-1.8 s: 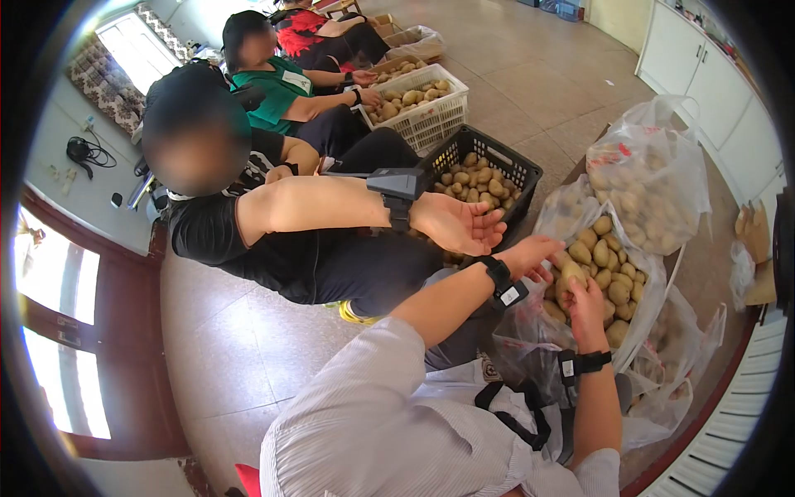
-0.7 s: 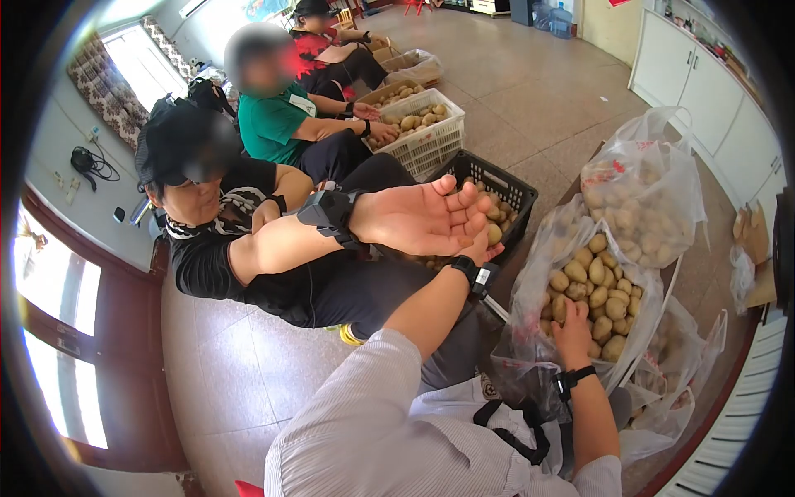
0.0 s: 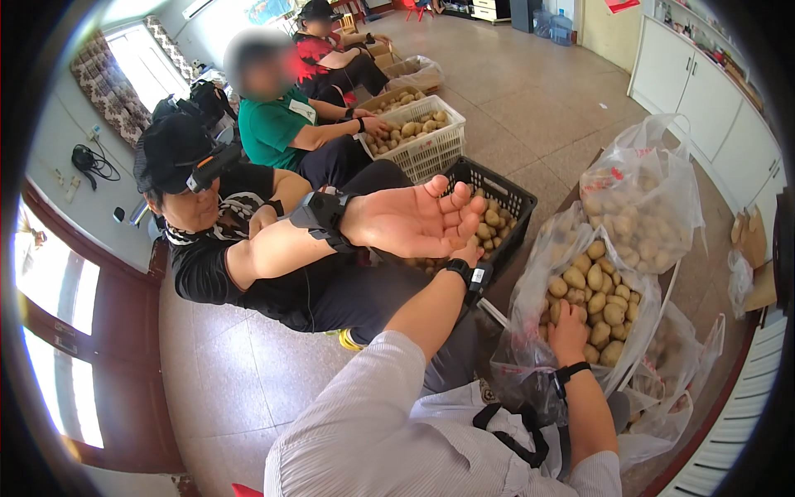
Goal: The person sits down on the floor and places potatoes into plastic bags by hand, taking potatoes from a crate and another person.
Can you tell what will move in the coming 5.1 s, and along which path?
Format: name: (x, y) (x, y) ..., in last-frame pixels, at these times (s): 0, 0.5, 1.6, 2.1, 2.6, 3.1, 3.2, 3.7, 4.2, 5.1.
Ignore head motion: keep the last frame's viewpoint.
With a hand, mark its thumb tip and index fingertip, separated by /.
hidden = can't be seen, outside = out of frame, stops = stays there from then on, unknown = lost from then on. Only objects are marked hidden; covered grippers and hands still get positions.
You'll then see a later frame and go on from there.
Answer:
yellow potato: hidden (558, 315) (543, 272) (498, 243) (482, 242) hidden hidden hidden hidden hidden
small yellow potato: hidden hidden hidden hidden hidden (595, 323) (593, 320) (549, 305) (523, 255) (480, 258)
left hand: (483, 241)/(472, 242) (505, 235)/(504, 236) (544, 243)/(548, 258) (496, 224)/(501, 235) (484, 229)/(486, 231) (514, 236)/(512, 239) (527, 244)/(526, 246) (565, 285)/(566, 296) (521, 239)/(527, 245) (477, 232)/(480, 236)
right hand: (553, 323)/(565, 300) (551, 324)/(565, 302) (570, 304)/(571, 298) (590, 327)/(603, 316) (593, 334)/(603, 318) (592, 324)/(605, 308) (588, 322)/(597, 307) (557, 300)/(557, 303) (600, 328)/(614, 323) (604, 344)/(622, 334)

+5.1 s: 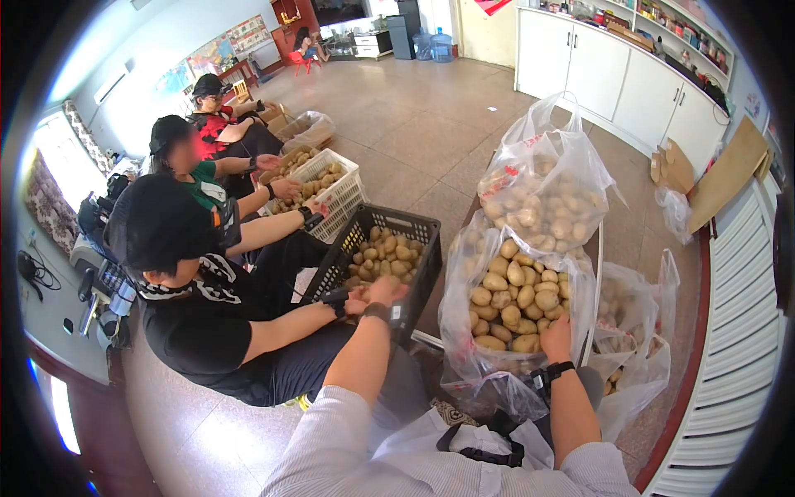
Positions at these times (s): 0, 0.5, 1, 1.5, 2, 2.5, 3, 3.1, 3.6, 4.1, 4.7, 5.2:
oval yellow potato: hidden (543, 316) (531, 316) (482, 307) (470, 305) (430, 270) (391, 276) (389, 279) (379, 282) hidden hidden hidden
large yellow potato: hidden hidden hidden hidden hidden hidden hidden hidden hidden (520, 343) (522, 345) (514, 320)
left hand: (390, 268)/(394, 271) (400, 282)/(390, 285) (389, 270)/(390, 271) (450, 268)/(453, 275) (470, 278)/(478, 291) (419, 257)/(428, 259) (385, 264)/(391, 268) (383, 265)/(388, 269) (386, 284)/(375, 283) (390, 268)/(390, 272) (406, 267)/(406, 269) (459, 281)/(457, 283)
right hand: (548, 325)/(562, 310) (544, 311)/(546, 305) (540, 300)/(529, 302) (490, 298)/(479, 296) (484, 286)/(477, 299) (503, 335)/(508, 323) (515, 343)/(519, 332) (517, 344)/(521, 332) (521, 350)/(524, 335) (524, 352)/(531, 332) (518, 353)/(536, 338) (526, 304)/(512, 312)

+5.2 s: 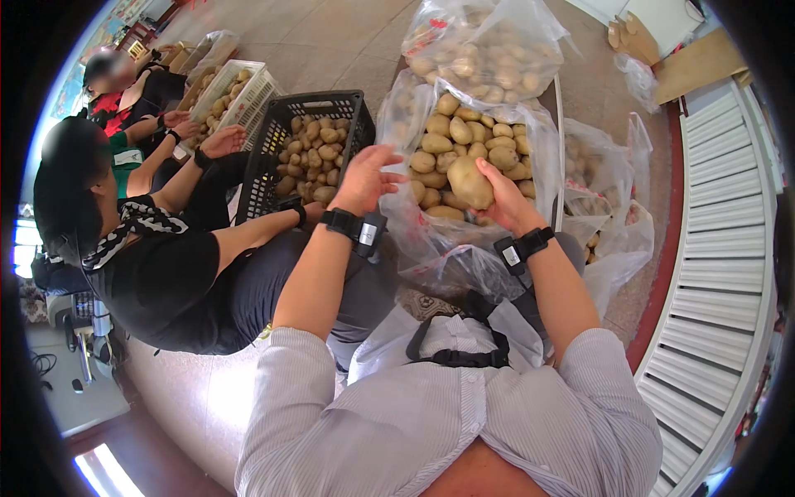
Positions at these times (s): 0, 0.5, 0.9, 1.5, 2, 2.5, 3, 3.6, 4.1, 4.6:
large yellow potato: (470, 181) (424, 194) (374, 154) (325, 163) (322, 175) hidden hidden hidden hidden hidden
large oblong potato: (445, 214) (445, 214) (445, 214) (445, 214) (430, 216) (429, 216) (434, 199) (422, 194) (393, 175) (325, 164)
left hand: (391, 146)/(392, 149) (418, 168)/(429, 172) (351, 130)/(374, 142) (306, 143)/(324, 153) (319, 167)/(313, 168) (326, 149)/(328, 154) (352, 143)/(352, 147) (419, 169)/(419, 174) (382, 148)/(396, 158) (306, 148)/(326, 157)
right hand: (480, 161)/(465, 172) (425, 192)/(428, 186) (445, 200)/(443, 199) (441, 222)/(439, 203) (437, 220)/(437, 204) (438, 222)/(440, 205) (438, 211)/(447, 182) (430, 178)/(426, 178) (450, 199)/(452, 196) (479, 232)/(491, 226)

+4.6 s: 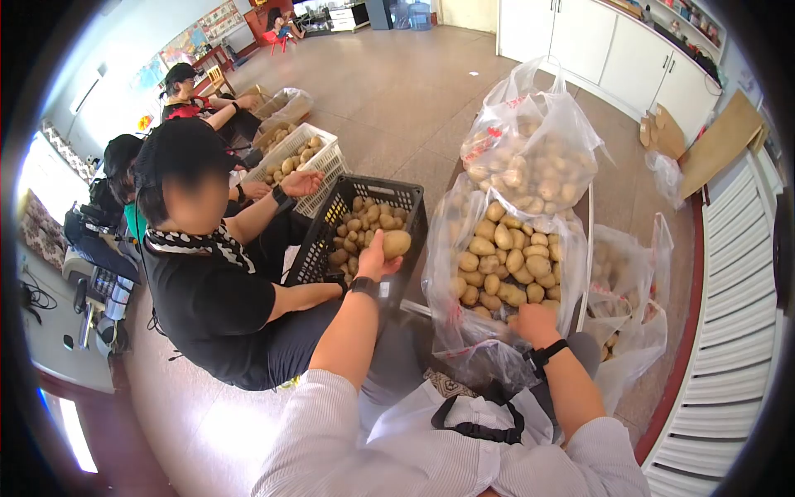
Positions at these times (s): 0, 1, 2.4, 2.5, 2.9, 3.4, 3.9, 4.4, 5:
yellow potato: hidden hidden (510, 294) (507, 290) (469, 282) (444, 255) (391, 246) hidden hidden
left hand: (379, 226)/(393, 238) (378, 262)/(372, 263) (433, 240)/(435, 242) (446, 246)/(448, 247) (472, 263)/(477, 270) (440, 239)/(446, 245) (388, 235)/(392, 236) (379, 261)/(375, 262) (400, 238)/(402, 238)
right hand: (514, 321)/(525, 317) (502, 330)/(516, 317) (517, 288)/(515, 283) (510, 286)/(509, 277) (478, 275)/(479, 278) (496, 307)/(499, 304) (496, 328)/(505, 318) (495, 326)/(507, 315) (510, 299)/(511, 299)

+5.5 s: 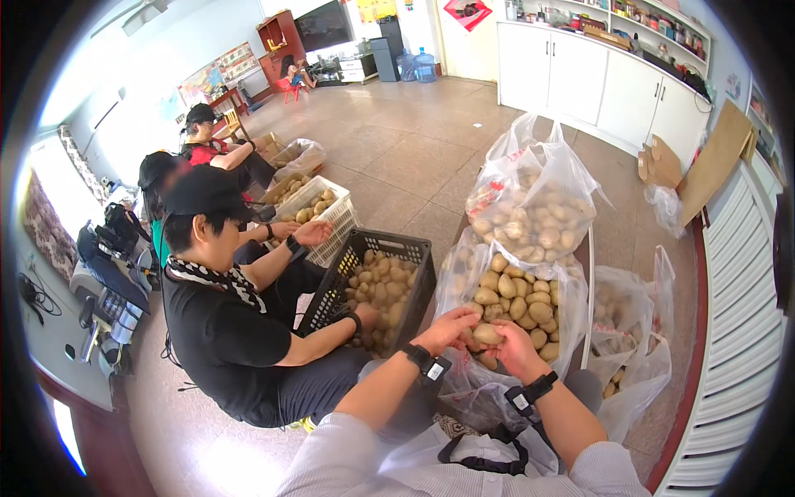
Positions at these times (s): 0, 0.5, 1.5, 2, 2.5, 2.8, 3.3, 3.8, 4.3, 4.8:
yellow potato: (488, 333) (465, 315) (394, 309) hidden hidden hidden hidden hidden hidden hidden
long yellow potato: hidden hidden (513, 340) (512, 342) (511, 341) (520, 336) (486, 323) (470, 316) (423, 294) (384, 312)
left hand: (475, 312)/(477, 313) (461, 298)/(470, 310) (384, 285)/(391, 294) (389, 310)/(382, 311) (405, 309)/(400, 309) (409, 288)/(411, 291) (464, 302)/(468, 310) (461, 301)/(466, 306) (412, 285)/(421, 289) (379, 313)/(377, 311)
right hand: (501, 324)/(491, 320) (499, 330)/(503, 326) (513, 356)/(526, 340) (509, 358)/(522, 342) (511, 347)/(521, 332) (524, 332)/(520, 334) (504, 319)/(490, 322) (496, 320)/(483, 335) (504, 347)/(505, 338) (489, 365)/(483, 359)

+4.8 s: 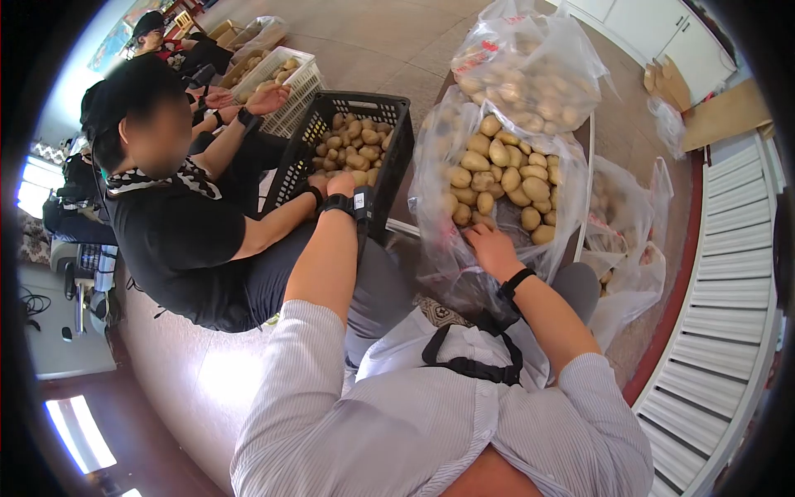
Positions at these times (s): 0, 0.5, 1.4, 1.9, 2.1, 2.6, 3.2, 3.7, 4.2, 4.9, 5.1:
small yellow potato: hidden (492, 227) (457, 204) (435, 172) (420, 164) (370, 168) hidden hidden hidden hidden hidden
small yellow potato: hidden hidden hidden hidden hidden hidden hidden (491, 208) (456, 200) (396, 161) (372, 167)
left hand: (351, 180)/(348, 179) (364, 160)/(365, 159) (458, 185)/(460, 192) (429, 155)/(438, 161) (413, 149)/(421, 152) (364, 155)/(370, 157) (360, 181)/(352, 182) (411, 151)/(413, 154) (461, 176)/(466, 189) (389, 147)/(398, 151) (365, 156)/(370, 155)
right hand: (477, 242)/(470, 234) (489, 226)/(490, 214) (466, 194)/(461, 208) (479, 216)/(479, 196) (482, 221)/(483, 199) (480, 235)/(488, 211) (485, 236)/(496, 226) (495, 203)/(491, 217) (471, 183)/(460, 208) (485, 225)/(485, 205) (488, 225)/(485, 207)

